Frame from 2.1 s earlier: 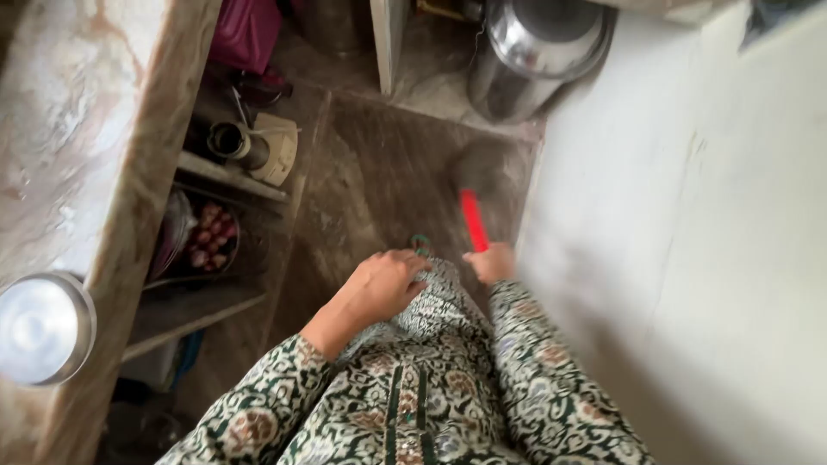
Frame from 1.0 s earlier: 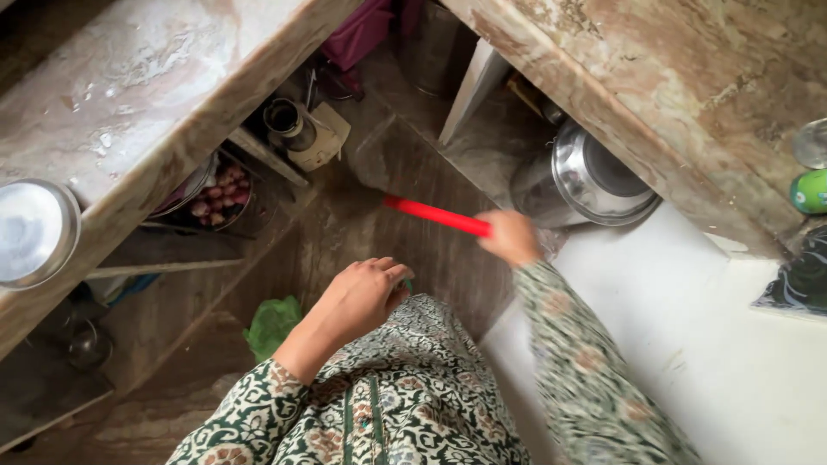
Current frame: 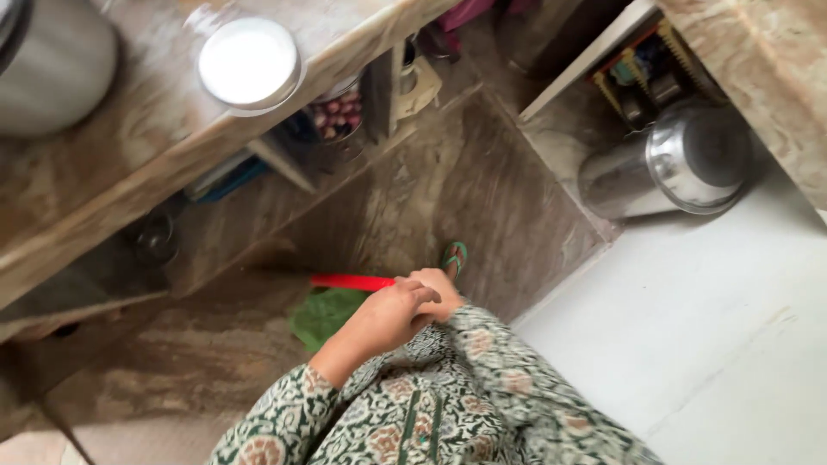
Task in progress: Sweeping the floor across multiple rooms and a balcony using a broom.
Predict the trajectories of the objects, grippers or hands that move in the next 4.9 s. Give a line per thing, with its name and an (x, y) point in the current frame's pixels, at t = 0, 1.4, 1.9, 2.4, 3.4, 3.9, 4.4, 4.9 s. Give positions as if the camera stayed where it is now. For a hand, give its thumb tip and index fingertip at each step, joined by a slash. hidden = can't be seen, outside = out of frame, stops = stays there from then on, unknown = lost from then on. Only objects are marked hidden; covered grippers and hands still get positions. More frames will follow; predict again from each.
broom with red handle: (319, 280) (377, 342) (133, 440) (335, 322) (200, 416) (381, 292) (306, 373) (386, 285)
green plastic bag: (326, 316) outside outside (203, 457) stops
left hand: (428, 321)/(433, 301) outside/(295, 454) outside outside outside outside/(201, 461) (251, 397)/(261, 384) (370, 356)/(380, 342)
right hand: (406, 311)/(412, 299) (421, 398)/(428, 377) (256, 452)/(257, 426) (396, 394)/(402, 359) (316, 451)/(321, 417) (386, 351)/(404, 336) (331, 365)/(332, 354) (460, 364)/(464, 347)

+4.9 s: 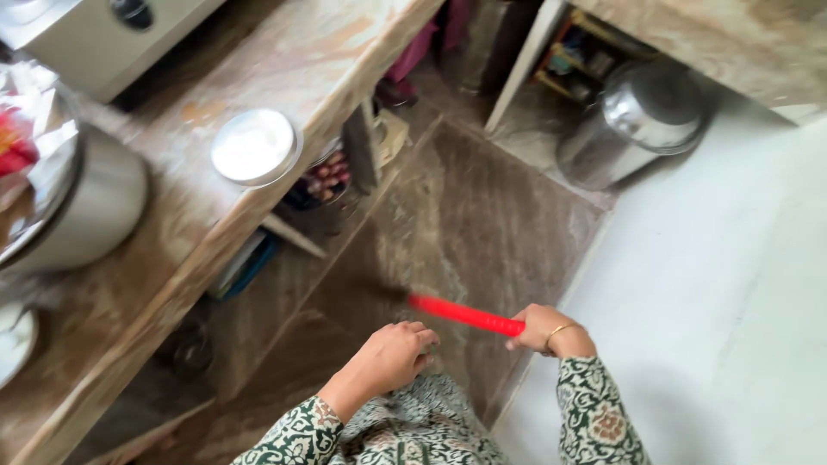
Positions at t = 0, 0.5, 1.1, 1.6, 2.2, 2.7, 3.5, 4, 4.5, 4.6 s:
broom with red handle: (419, 302) (454, 233) (462, 151) (564, 180) (538, 257) (454, 388) (440, 389) (386, 402) outside outside
left hand: (429, 360)/(433, 345) (477, 316)/(482, 300) (468, 190)/(479, 182) (493, 126)/(498, 123) (519, 198)/(526, 199) (473, 296)/(488, 301) (436, 376)/(443, 390) (399, 397)/(399, 413) outside outside
right hand: (514, 351)/(511, 335) (470, 296)/(466, 305) (463, 193)/(464, 201) (503, 180)/(495, 182) (509, 265)/(503, 266) (429, 388)/(425, 381) (355, 360)/(343, 354) (311, 375)/(302, 377) outside outside

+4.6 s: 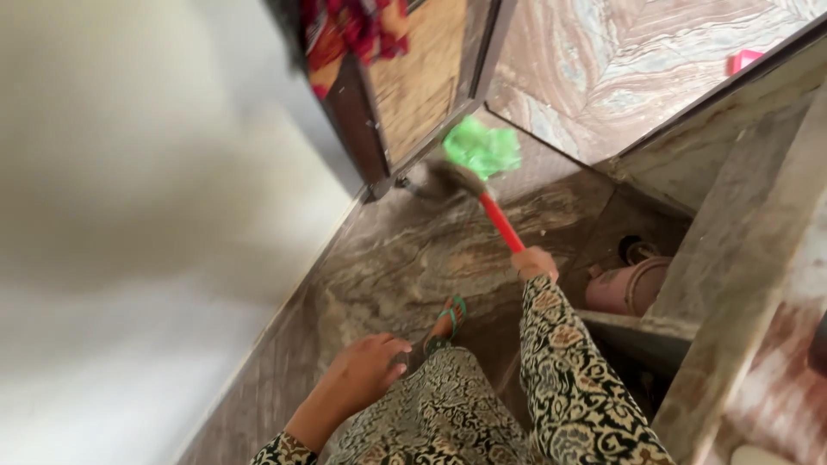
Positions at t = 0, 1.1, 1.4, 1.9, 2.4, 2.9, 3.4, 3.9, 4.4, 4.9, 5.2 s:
broom with red handle: (487, 201) (601, 182) (624, 164) (572, 211) (616, 151) (565, 140) (598, 274) (639, 194) (616, 207) (615, 252) (640, 185)
green plastic bag: (481, 147) (607, 93) (607, 93) (607, 93) outside outside stops
small clear plastic scrap: hidden (553, 153) (554, 127) stops
left hand: (402, 369)/(405, 352) (523, 257)/(528, 245) (566, 198)/(573, 191) (559, 123)/(569, 119) (582, 104)/(592, 102) (580, 112)/(589, 111) (601, 149)/(609, 150) (597, 151)/(606, 153) (579, 127)/(590, 129) (579, 120)/(589, 121) (563, 124)/(575, 124)
right hand: (518, 251)/(525, 258) (612, 247)/(626, 252) (615, 269)/(625, 279) (536, 256)/(526, 275) (563, 245)/(573, 258) (543, 209)/(547, 223) (538, 323)/(548, 339) (588, 293)/(605, 302) (598, 277)/(602, 287) (577, 302)/(581, 311) (622, 290)/(638, 291)

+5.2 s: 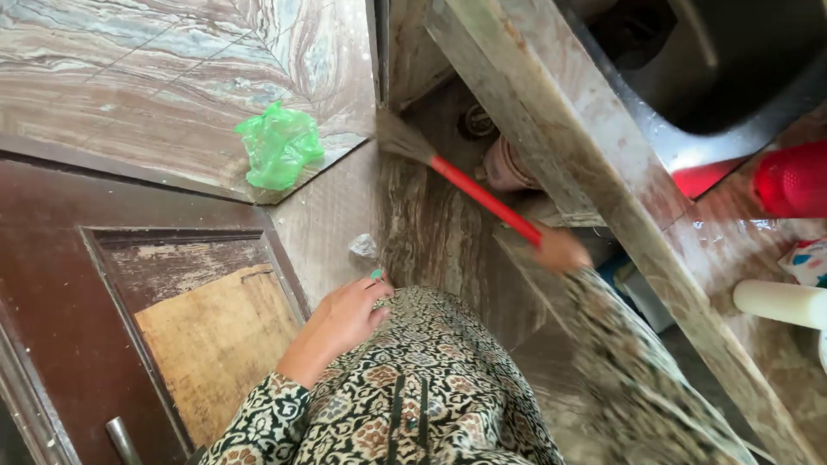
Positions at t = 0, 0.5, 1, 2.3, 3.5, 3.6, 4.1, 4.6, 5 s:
broom with red handle: (441, 167) (504, 261) (459, 221) (443, 322) (315, 242) (360, 260) (261, 138) (249, 99) (362, 178)
green plastic bag: (279, 146) (279, 146) (279, 146) (420, 323) (161, 285) (175, 260) (162, 141) outside (19, 61)
small clear plastic scrap: (363, 245) (363, 245) (363, 245) (379, 325) hidden hidden hidden hidden (308, 239)
left hand: (384, 312)/(387, 293) (400, 304)/(404, 287) (423, 317)/(426, 302) (447, 409)/(444, 392) (334, 357)/(327, 345) (338, 348)/(331, 336) (344, 279)/(333, 270) (332, 252)/(320, 244) (333, 261)/(320, 253)
right hand: (536, 246)/(540, 227) (519, 348)/(535, 351) (550, 361)/(564, 331) (521, 390)/(532, 400) (474, 257)/(471, 234) (485, 239)/(483, 222) (342, 145)/(359, 134) (385, 111)/(397, 108) (437, 157)/(434, 142)

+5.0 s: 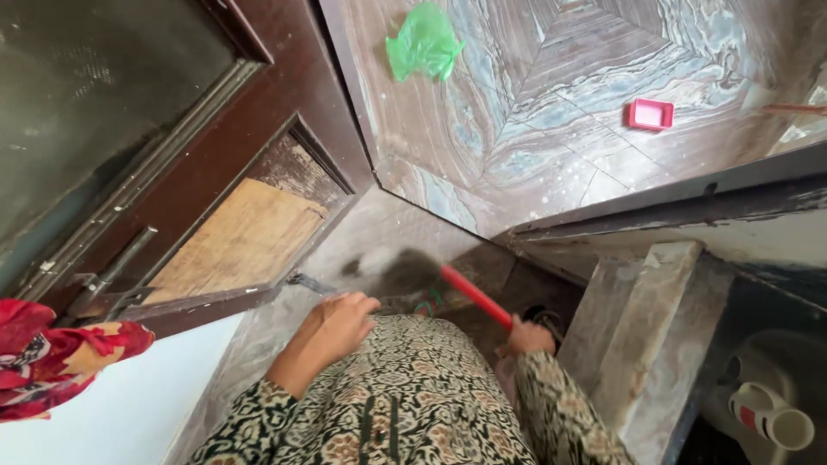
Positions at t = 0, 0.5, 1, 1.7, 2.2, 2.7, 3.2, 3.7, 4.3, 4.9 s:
broom with red handle: (450, 275) (482, 247) (417, 246) (414, 317) (439, 185) (443, 285) (455, 216) (476, 308) (415, 208) (447, 440)
small clear plastic scrap: (375, 261) (443, 202) hidden hidden hidden hidden hidden hidden hidden hidden
left hand: (372, 325)/(373, 308) (372, 336)/(374, 319) (352, 345)/(355, 328) (352, 336)/(354, 319) (349, 338)/(347, 318) (380, 322)/(379, 304) (396, 327)/(399, 308) (390, 273)/(399, 260) (392, 257)/(406, 252) (407, 307)/(422, 305)
right hand: (503, 336)/(514, 325) (497, 352)/(503, 347) (439, 309)/(441, 312) (484, 356)/(487, 354) (444, 254)/(457, 266) (496, 339)/(510, 343) (490, 318)/(498, 334) (474, 365)/(482, 393) (396, 340)/(417, 341) outside

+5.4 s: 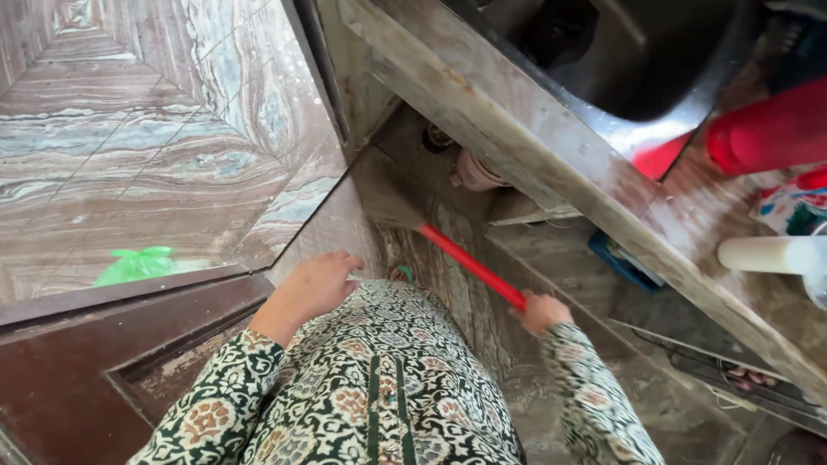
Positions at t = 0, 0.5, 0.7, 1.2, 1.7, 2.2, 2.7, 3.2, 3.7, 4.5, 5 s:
broom with red handle: (429, 232) (464, 197) (409, 198) (460, 157) (396, 175) (405, 192) (224, 243) (327, 220) (223, 220) (252, 199) (313, 247)
left hand: (355, 285)/(359, 267) (313, 282)/(318, 264) (279, 287)/(283, 268) (294, 275)/(300, 254) (281, 274)/(286, 257) (295, 273)/(300, 256) (239, 266)/(240, 251) (198, 249)/(199, 235) (195, 265)/(192, 248) (210, 316)/(202, 300) (230, 299)/(223, 281)
right hand: (510, 312)/(524, 301) (492, 264)/(497, 264) (460, 243)/(465, 240) (493, 252)/(509, 242) (489, 223)/(493, 209) (455, 261)/(459, 246) (338, 293)/(333, 269) (418, 257)/(414, 230) (344, 278)/(335, 247) (348, 229)/(345, 211) (411, 213)/(392, 201)

